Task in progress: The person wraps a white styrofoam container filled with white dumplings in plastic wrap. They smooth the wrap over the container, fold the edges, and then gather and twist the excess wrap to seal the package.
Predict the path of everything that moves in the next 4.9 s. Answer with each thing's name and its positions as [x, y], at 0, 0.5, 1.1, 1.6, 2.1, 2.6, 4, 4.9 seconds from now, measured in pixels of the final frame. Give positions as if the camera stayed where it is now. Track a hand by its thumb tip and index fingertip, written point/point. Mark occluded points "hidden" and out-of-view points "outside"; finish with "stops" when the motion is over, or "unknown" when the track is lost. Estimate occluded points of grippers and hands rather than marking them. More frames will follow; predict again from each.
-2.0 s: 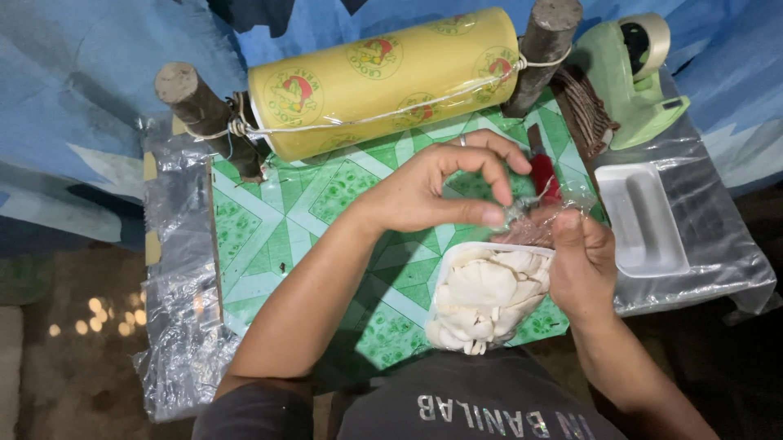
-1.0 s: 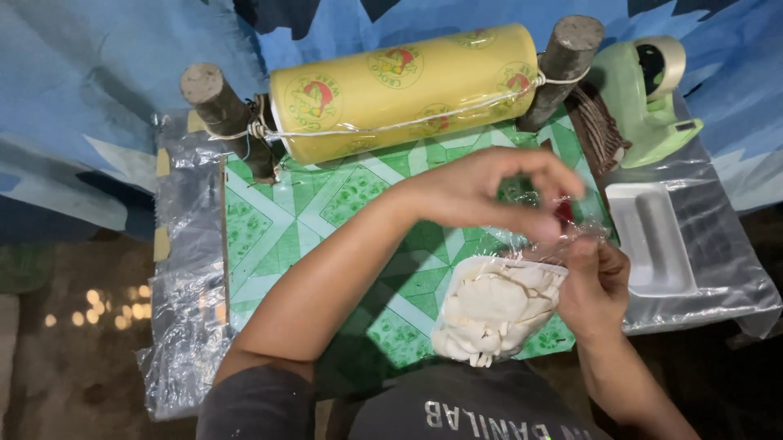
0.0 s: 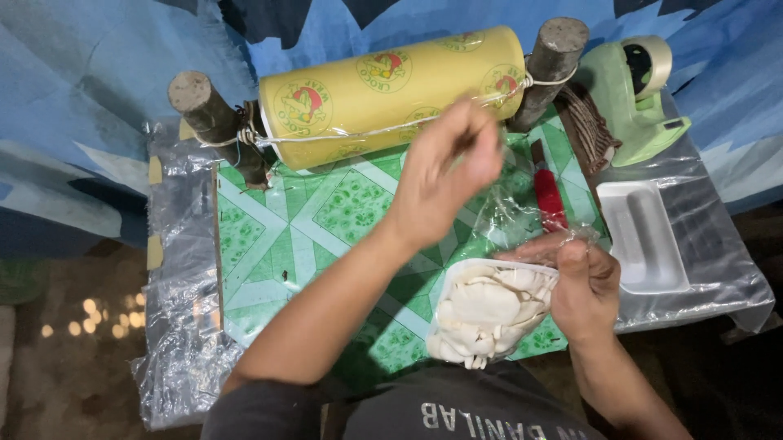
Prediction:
white foam tray of dumplings: [489, 310] [486, 313] [475, 314] [474, 315] [473, 316] [476, 316] [476, 309] [485, 308]
clear plastic wrap sheet: [526, 221] [527, 246] [515, 253] [515, 253] [513, 251] [516, 249] [516, 237] [520, 233]
left hand: [494, 154]/[481, 164] [492, 229]/[502, 247] [474, 239]/[490, 250] [476, 239]/[494, 221] [479, 237]/[488, 241] [476, 240]/[495, 219] [471, 227]/[490, 215] [480, 210]/[482, 167]
right hand: [568, 246]/[522, 258] [550, 266]/[533, 245] [514, 255]/[502, 252] [519, 249]/[518, 237] [531, 225]/[520, 220] [544, 239]/[528, 240] [622, 182]/[602, 197] [490, 329]/[495, 261]

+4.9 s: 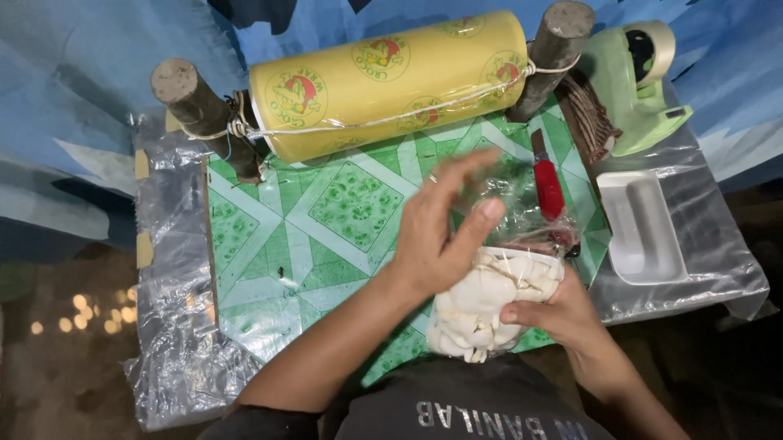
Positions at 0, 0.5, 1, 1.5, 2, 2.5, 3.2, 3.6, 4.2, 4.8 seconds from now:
clear plastic wrap sheet: [529, 225] [527, 224] [526, 222] [528, 217] [515, 210] [537, 223] [529, 223] [533, 240] [531, 226] [539, 231]
left hand: [496, 204]/[497, 157] [613, 228]/[567, 219] [549, 172]/[564, 167] [547, 169]/[523, 177] [566, 122]/[521, 140] [585, 182]/[606, 176] [515, 218]/[545, 191] [552, 235]/[530, 194] [560, 195]/[572, 191] [571, 204]/[549, 216]
right hand: [497, 322]/[502, 254] [495, 304]/[500, 253] [496, 310]/[492, 246] [497, 312]/[496, 246] [486, 305]/[486, 246] [486, 301]/[490, 245] [490, 313]/[495, 250] [489, 306]/[485, 265] [490, 310]/[490, 251] [570, 258]/[537, 179]

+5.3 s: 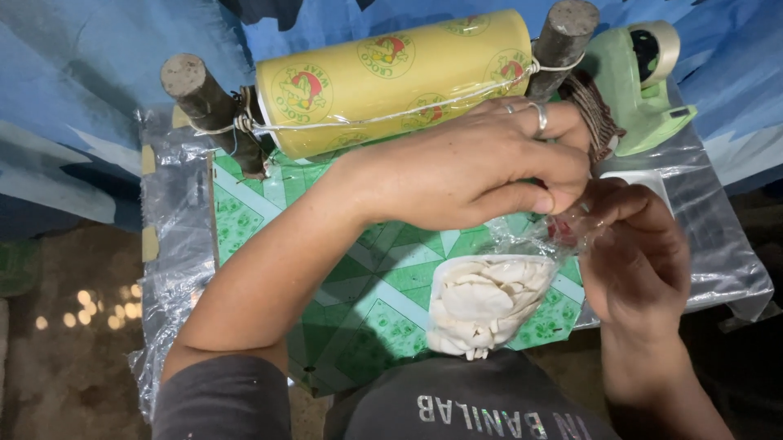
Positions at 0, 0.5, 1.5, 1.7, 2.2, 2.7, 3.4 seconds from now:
clear plastic wrap sheet: [538, 235] [543, 237] [547, 234] [546, 234] [577, 253] [534, 265] [548, 253]
left hand: [560, 194]/[543, 212] [563, 208]/[536, 209] [506, 190]/[489, 200] [572, 208]/[536, 190] [595, 286]/[561, 256] [592, 256]/[598, 217] [567, 236]/[535, 224]
right hand: [604, 236]/[594, 224] [610, 240]/[602, 227] [626, 232]/[621, 225] [622, 233]/[617, 226] [616, 268]/[610, 194] [531, 284]/[528, 228] [559, 282]/[536, 221]

